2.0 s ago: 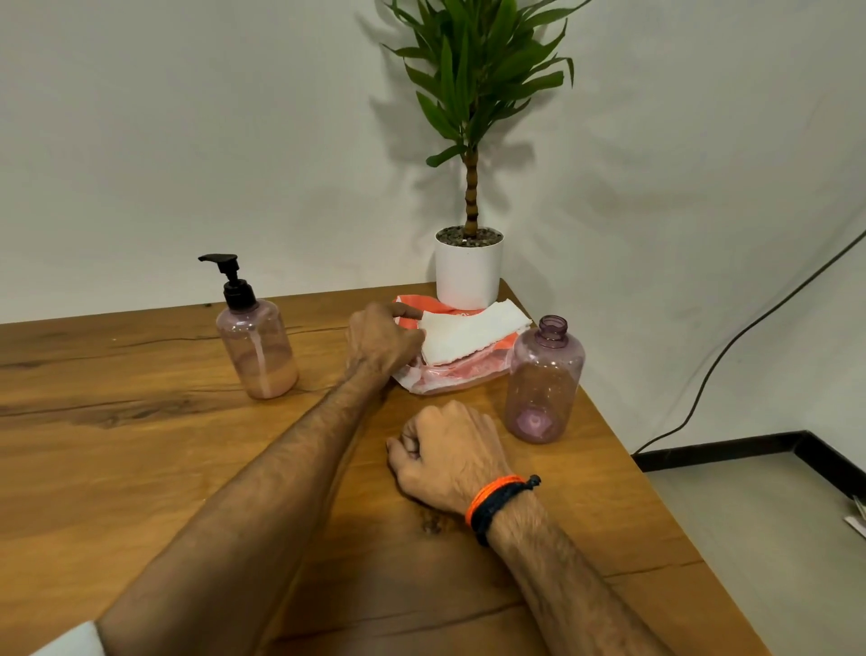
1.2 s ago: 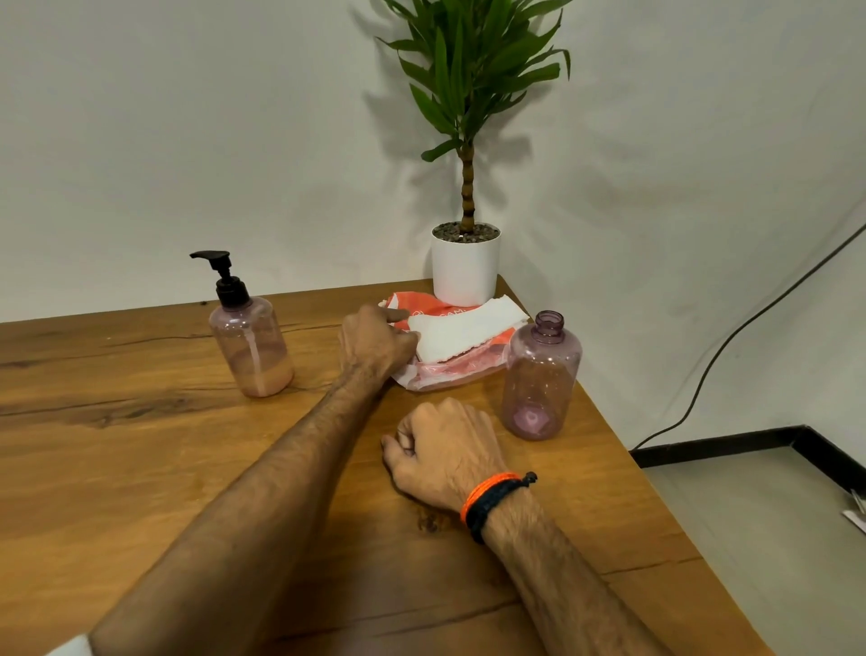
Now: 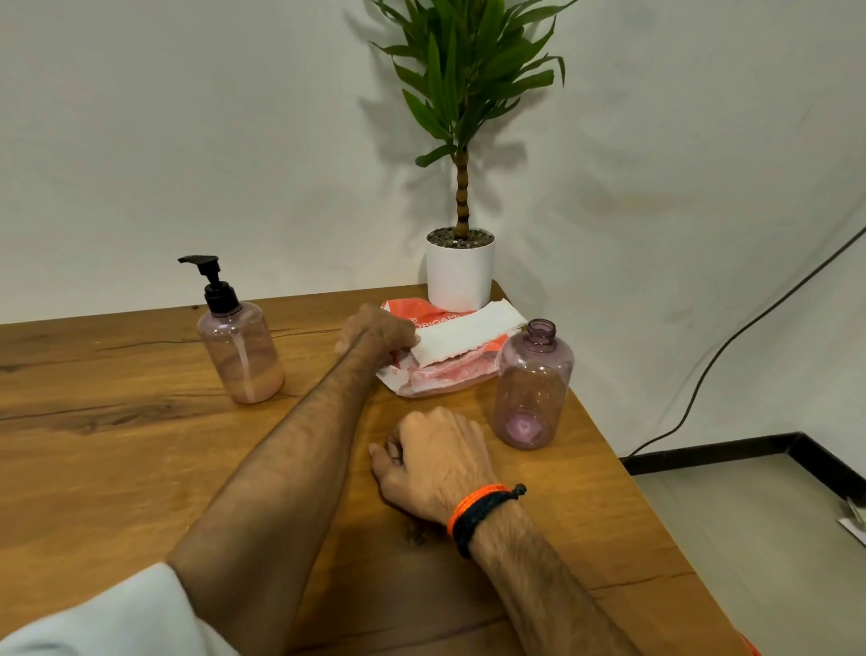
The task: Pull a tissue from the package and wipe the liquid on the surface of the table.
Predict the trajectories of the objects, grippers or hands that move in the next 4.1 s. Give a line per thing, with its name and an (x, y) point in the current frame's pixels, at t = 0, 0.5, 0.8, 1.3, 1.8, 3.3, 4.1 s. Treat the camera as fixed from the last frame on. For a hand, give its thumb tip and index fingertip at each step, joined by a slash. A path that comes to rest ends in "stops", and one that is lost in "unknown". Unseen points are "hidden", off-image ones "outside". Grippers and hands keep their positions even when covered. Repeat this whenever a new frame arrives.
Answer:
white paper tissue: (464, 333) (457, 321) (425, 324) (346, 376) (248, 460) (149, 465) (147, 509)
left hand: (422, 337)/(403, 348) (401, 314)/(391, 324) (390, 302)/(368, 293) (320, 379)/(318, 364) (221, 498)/(218, 479) outside outside
right hand: (366, 438)/(400, 455) (367, 438)/(399, 456) (367, 439)/(406, 462) (370, 427)/(350, 426) (279, 418)/(287, 413) (173, 471)/(170, 456) (139, 536)/(137, 499)

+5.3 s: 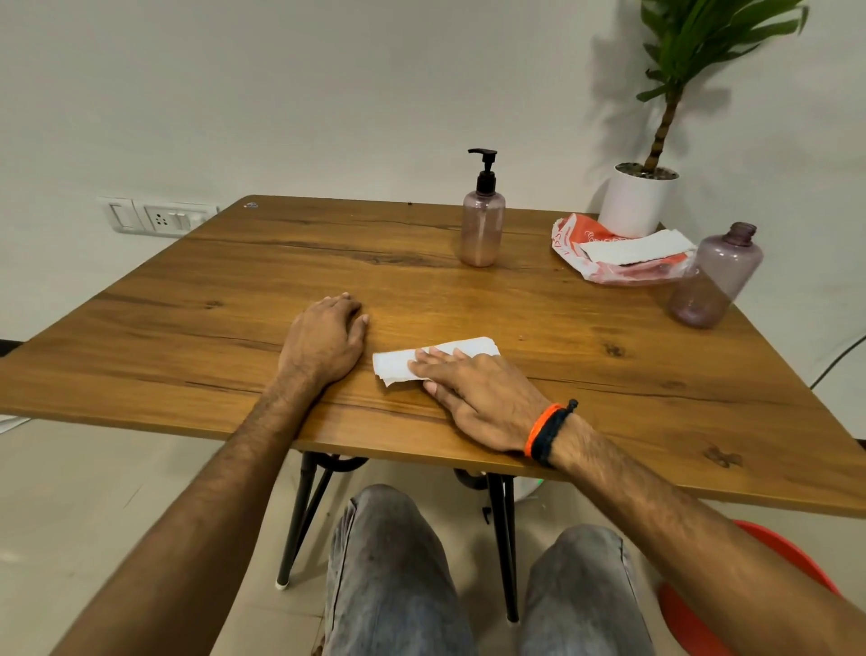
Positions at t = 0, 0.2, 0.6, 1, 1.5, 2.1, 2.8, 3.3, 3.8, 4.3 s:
white paper tissue: (436, 358) (404, 385) (445, 319) (454, 306) (446, 301) (447, 325) (464, 300) (466, 287) (408, 320) (455, 259)
left hand: (364, 317)/(356, 303) (365, 316)/(357, 301) (364, 316)/(357, 303) (370, 307)/(365, 296) (424, 298)/(413, 289) (400, 303)/(418, 299) (402, 301)/(392, 276) (364, 319)/(356, 304) stops
right hand: (426, 379)/(406, 358) (415, 391)/(408, 412) (461, 289)/(439, 288) (462, 295)/(449, 278) (453, 286)/(453, 274) (474, 296)/(455, 301) (465, 293)/(465, 282) (472, 300)/(458, 291) (421, 332)/(394, 323) (474, 269)/(458, 274)

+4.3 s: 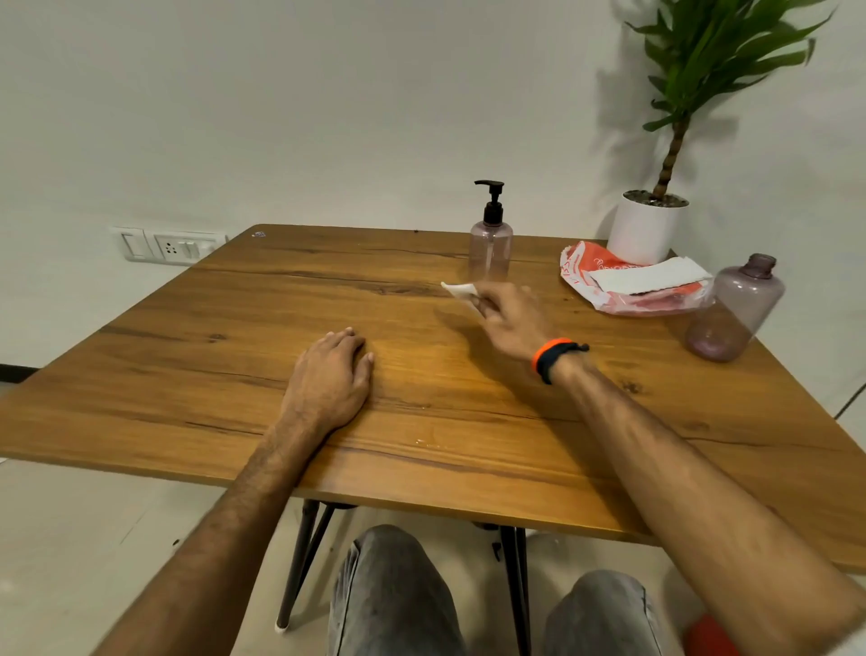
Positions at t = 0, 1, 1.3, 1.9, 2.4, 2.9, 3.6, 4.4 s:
white paper tissue: (463, 292) (519, 338) (539, 359) (472, 320) (462, 340) (495, 292) (416, 330) (463, 379)
left hand: (368, 356)/(360, 339) (370, 356)/(360, 338) (371, 357)/(360, 340) (370, 358)/(361, 340) (368, 358)/(360, 341) (357, 359)/(361, 340) (354, 362)/(361, 343) (344, 386)/(352, 360)
right hand: (482, 302)/(466, 307) (553, 359)/(511, 331) (563, 387)/(526, 347) (477, 329)/(454, 335) (472, 368)/(456, 347) (516, 310)/(492, 296) (425, 340)/(402, 337) (480, 415)/(451, 387)

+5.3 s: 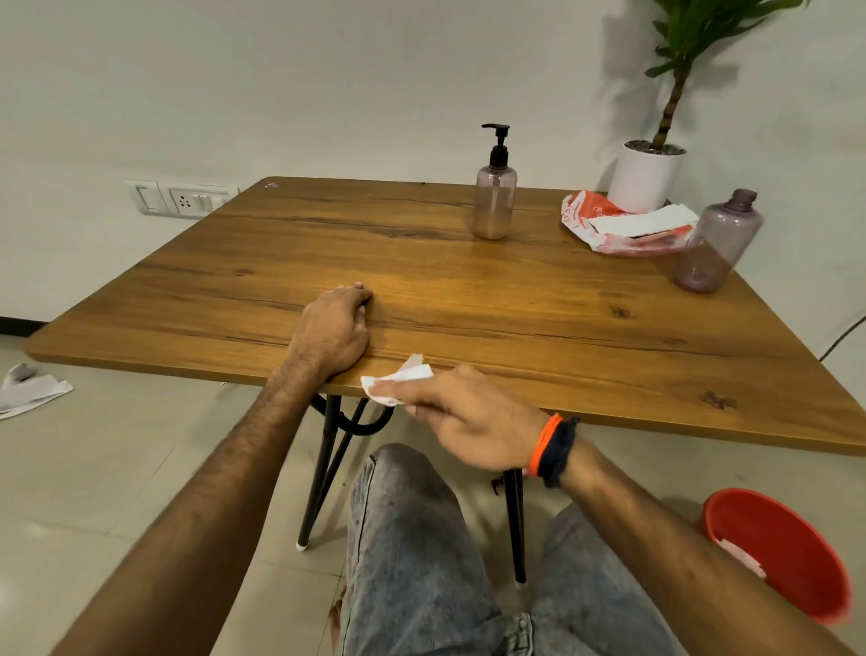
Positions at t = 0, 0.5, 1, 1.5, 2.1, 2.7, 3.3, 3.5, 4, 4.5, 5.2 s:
white paper tissue: (398, 381) (431, 313) (376, 395) (447, 313) (452, 300) (447, 308) (457, 311) (464, 305) (515, 269) (414, 308) (434, 276)
left hand: (363, 309)/(369, 290) (365, 309)/(371, 290) (362, 310)/(369, 293) (362, 307)/(368, 289) (431, 297)/(422, 280) (402, 304)/(422, 299) (435, 306)/(411, 275) (434, 300)/(415, 272) (380, 299)/(370, 283) stops
right hand: (418, 405)/(379, 399) (458, 329)/(423, 315) (403, 417)/(351, 399) (456, 305)/(438, 292) (442, 286)/(456, 267) (478, 291)/(457, 295) (450, 309)/(448, 294) (455, 302)/(451, 290) (526, 281)/(502, 269) (430, 325)/(400, 311) (452, 306)/(425, 281)

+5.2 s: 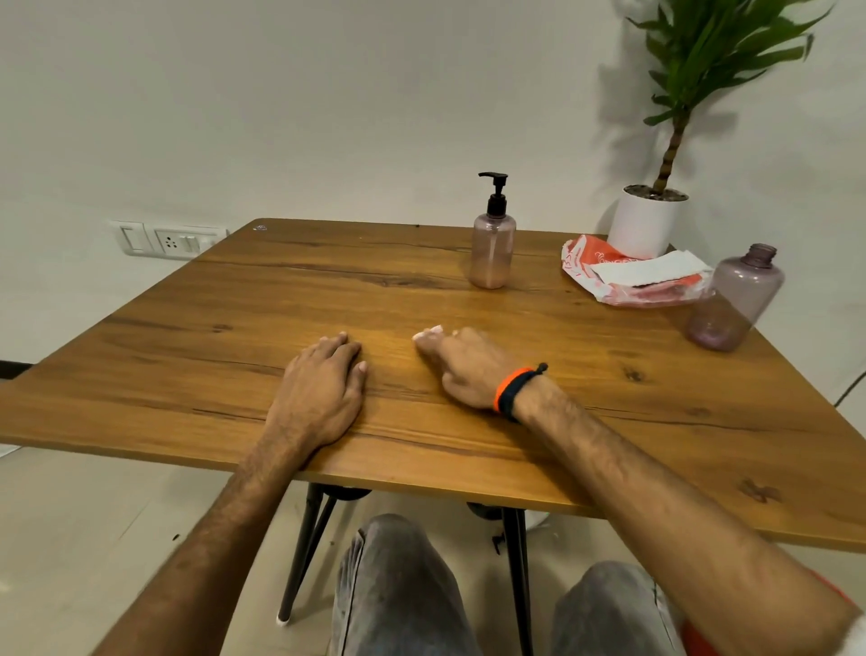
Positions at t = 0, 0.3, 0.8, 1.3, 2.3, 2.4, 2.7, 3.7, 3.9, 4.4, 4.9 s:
white paper tissue: (429, 334) (437, 314) (417, 323) (450, 292) (428, 335) (403, 359) (489, 294) (539, 304) (481, 346) (553, 319) (463, 379)
right hand: (449, 368)/(419, 339) (444, 314)/(422, 299) (441, 350)/(417, 341) (471, 301)/(455, 301) (456, 363)/(419, 344) (428, 383)/(389, 366) (516, 309)/(487, 292) (561, 323)/(537, 317) (513, 376)/(473, 357) (579, 336)/(555, 323) (496, 404)/(457, 374)

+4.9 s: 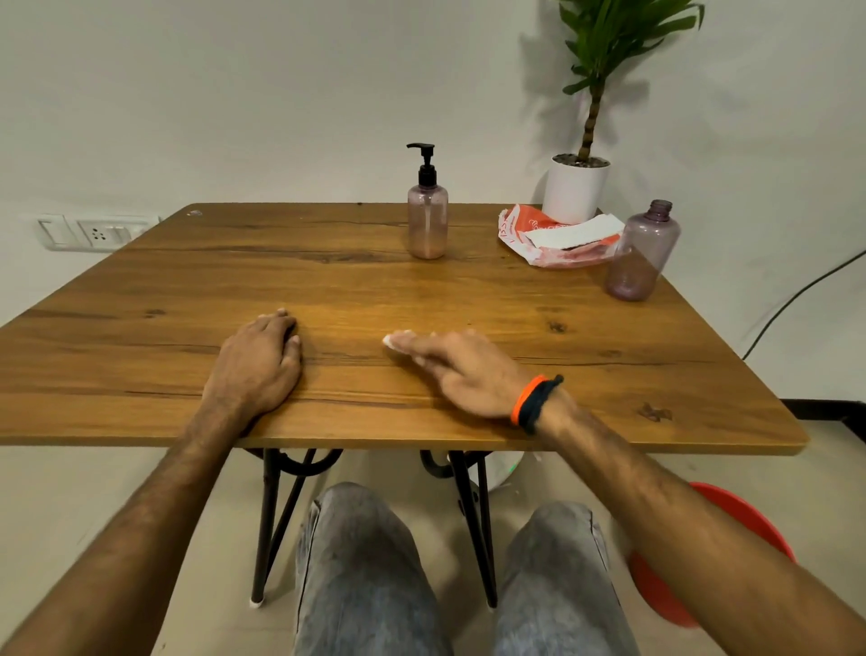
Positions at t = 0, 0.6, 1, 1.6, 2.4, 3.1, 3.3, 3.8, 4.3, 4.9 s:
white paper tissue: (394, 341) (353, 381) (416, 361) (305, 422) (285, 405) (270, 394) (261, 432) (266, 414) (352, 352) (385, 362)
left hand: (299, 338)/(293, 317) (296, 339)/(291, 320) (269, 354)/(275, 331) (267, 356)/(274, 332) (253, 357)/(269, 333) stops
right hand: (426, 361)/(389, 338) (386, 419)/(339, 379) (447, 363)/(412, 329) (342, 475)/(286, 411) (326, 444)/(264, 410) (318, 418)/(253, 401) (304, 426)/(235, 414) (322, 432)/(248, 421) (384, 369)/(340, 354) (418, 377)/(376, 360)

